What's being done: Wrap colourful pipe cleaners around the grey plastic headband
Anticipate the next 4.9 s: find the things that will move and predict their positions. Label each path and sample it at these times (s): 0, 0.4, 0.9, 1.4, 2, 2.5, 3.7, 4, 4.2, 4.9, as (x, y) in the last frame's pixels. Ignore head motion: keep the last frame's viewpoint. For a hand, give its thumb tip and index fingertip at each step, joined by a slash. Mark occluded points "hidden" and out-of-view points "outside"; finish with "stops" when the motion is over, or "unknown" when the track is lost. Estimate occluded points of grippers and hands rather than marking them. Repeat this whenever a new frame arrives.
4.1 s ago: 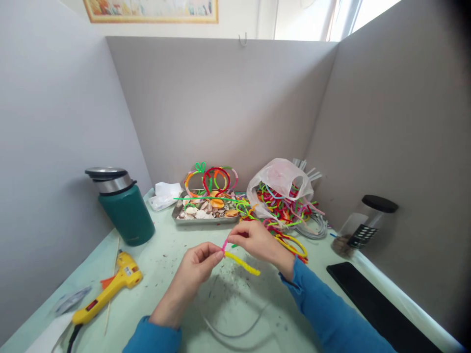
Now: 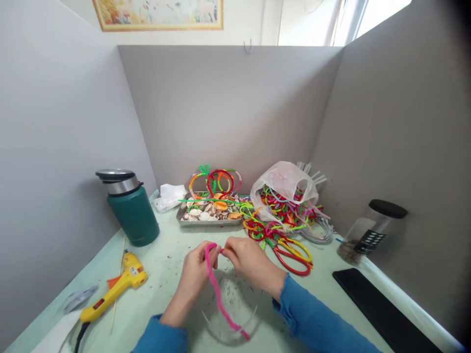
grey plastic headband with yellow-wrapped end: (221, 334) (219, 335) (222, 336) (229, 329) (215, 281) (199, 318) (226, 339) (227, 338) (225, 349) (230, 333)
pink pipe cleaner: (219, 299) (244, 267) (211, 226) (209, 224) (214, 227) (218, 230) (226, 273) (208, 273) (183, 284) (184, 249)
left hand: (220, 247)/(216, 261) (220, 245)/(217, 260) (214, 240)/(214, 251) (224, 252)/(228, 247) (223, 247)/(222, 263) (224, 246)/(222, 264) (225, 259)/(224, 260) (227, 255)/(223, 265) (222, 246)/(220, 265) (223, 254)/(230, 246)

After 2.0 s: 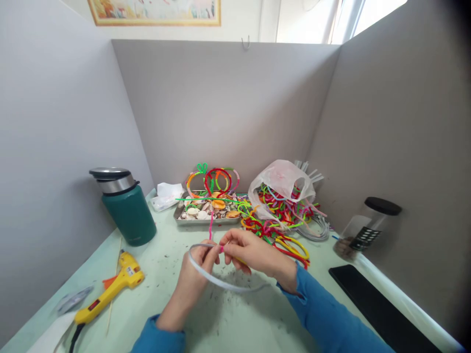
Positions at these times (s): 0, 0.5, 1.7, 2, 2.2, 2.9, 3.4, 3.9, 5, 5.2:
grey plastic headband with yellow-wrapped end: (212, 279) (196, 317) (224, 337) (224, 337) (222, 347) (227, 331) (229, 327) (230, 324) (228, 337) (232, 335)
pink pipe cleaner: (211, 226) (215, 229) (223, 271) (206, 272) (180, 283) (181, 248) (179, 261) (212, 298) (208, 289) (211, 295)
left hand: (220, 246)/(220, 262) (221, 245)/(219, 262) (223, 258)/(222, 259) (224, 253)/(221, 264) (220, 245)/(217, 263) (220, 253)/(228, 245) (220, 251)/(227, 251) (226, 254)/(226, 268) (223, 250)/(221, 266) (221, 247)/(225, 261)
right hand: (223, 249)/(222, 251) (223, 249)/(221, 251) (229, 254)/(226, 258) (229, 253)/(229, 257) (227, 256)/(227, 260) (229, 248)/(230, 255) (228, 248)/(231, 254) (229, 250)/(229, 256) (229, 252)/(231, 258) (232, 251)/(233, 258)

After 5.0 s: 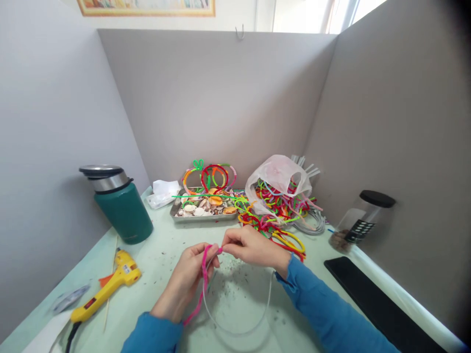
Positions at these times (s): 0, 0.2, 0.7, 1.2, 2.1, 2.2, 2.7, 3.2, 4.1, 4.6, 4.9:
grey plastic headband with yellow-wrapped end: (224, 330) (229, 328) (236, 316) (227, 312) (227, 317) (227, 320) (227, 321) (230, 323) (215, 288) (212, 297) (199, 320)
pink pipe cleaner: (205, 284) (208, 290) (184, 234) (192, 245) (186, 240) (184, 243) (213, 283) (219, 281) (205, 285) (192, 249) (184, 250)
left hand: (219, 246)/(218, 261) (218, 243)/(222, 257) (189, 228)/(199, 232) (224, 246)/(221, 254) (219, 248)/(223, 242) (219, 248)/(223, 244) (224, 247)/(221, 261) (222, 256)/(225, 256) (215, 245)/(226, 258) (225, 246)/(225, 259) (222, 247)/(215, 261)
right hand: (226, 248)/(227, 254) (228, 247)/(229, 253) (232, 248)/(233, 253) (227, 245)/(228, 250) (229, 242)/(231, 248) (227, 242)/(230, 248) (226, 246)/(228, 251) (227, 247)/(228, 252) (228, 253)/(235, 259) (229, 252)/(234, 257) (224, 258)/(231, 263)

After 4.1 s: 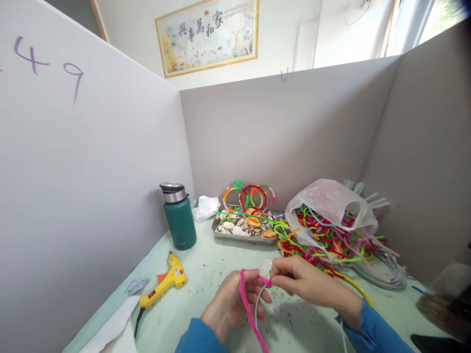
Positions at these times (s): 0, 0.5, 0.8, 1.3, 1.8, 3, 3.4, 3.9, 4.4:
grey plastic headband with yellow-wrapped end: (257, 316) (254, 325) (241, 345) (268, 347) (273, 351) outside outside outside outside
pink pipe cleaner: (247, 309) (234, 266) (227, 265) (229, 257) (224, 272) (256, 316) (252, 304) (225, 280) (222, 274)
left hand: (256, 268)/(269, 286) (268, 272)/(266, 287) (264, 272)/(256, 286) (259, 265)/(257, 267) (261, 271)/(267, 270) (270, 276)/(268, 292) (261, 263)/(273, 286) (271, 282)/(268, 279) (262, 272)/(259, 284)
right hand: (271, 280)/(279, 290) (272, 279)/(277, 287) (267, 285)/(274, 293) (267, 268)/(274, 279) (269, 271)/(274, 280) (270, 277)/(276, 284) (272, 276)/(279, 284) (270, 275)/(276, 284) (264, 278)/(271, 285)

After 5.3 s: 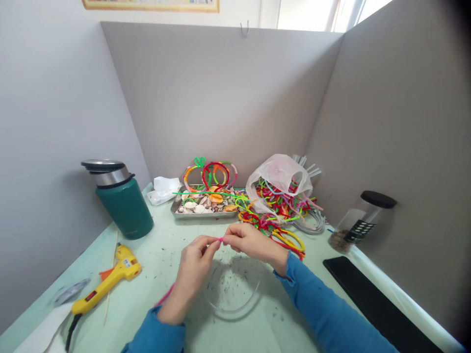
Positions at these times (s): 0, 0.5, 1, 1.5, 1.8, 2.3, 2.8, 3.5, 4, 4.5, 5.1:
grey plastic headband with yellow-wrapped end: (225, 311) (226, 313) (229, 315) (232, 299) (233, 298) (228, 316) (229, 314) (224, 308) stops
pink pipe cleaner: (169, 291) (214, 292) (211, 287) (200, 249) (195, 268) (186, 287) (181, 286) (179, 251) (187, 244) (214, 294) (214, 294)
left hand: (220, 241)/(222, 246) (223, 249)/(225, 260) (221, 253)/(222, 250) (213, 237)/(216, 241) (229, 267)/(227, 232) (221, 250)/(222, 248) (222, 244)/(223, 249) (217, 238)/(218, 252) (217, 245)/(223, 236) (221, 243)/(223, 243) (223, 245)/(226, 256)
right hand: (224, 240)/(227, 247) (228, 242)/(223, 245) (231, 243)/(225, 247) (234, 240)/(228, 244) (235, 235)/(230, 239) (227, 243)/(225, 248) stops

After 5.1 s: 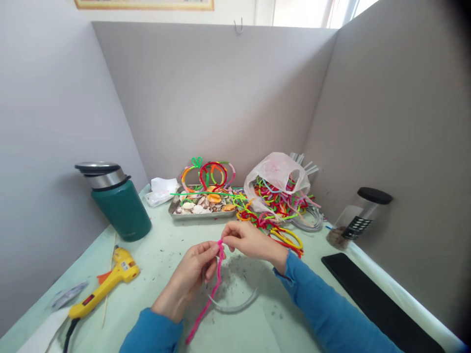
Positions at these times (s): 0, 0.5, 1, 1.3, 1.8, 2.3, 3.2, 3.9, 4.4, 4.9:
grey plastic headband with yellow-wrapped end: (224, 309) (225, 314) (221, 310) (221, 303) (226, 305) (225, 308) (225, 309) (225, 311) (223, 306) (221, 296)
pink pipe cleaner: (212, 294) (212, 290) (179, 251) (177, 251) (186, 237) (172, 291) (217, 292) (214, 291) (200, 276) (193, 235)
left hand: (221, 245)/(224, 255) (218, 247)/(221, 248) (216, 242)/(217, 258) (216, 239)/(219, 253) (214, 244)/(220, 236) (215, 244)/(221, 241) (222, 252)/(225, 247) (218, 249)/(223, 244) (218, 241)/(218, 252) (215, 237)/(215, 244)

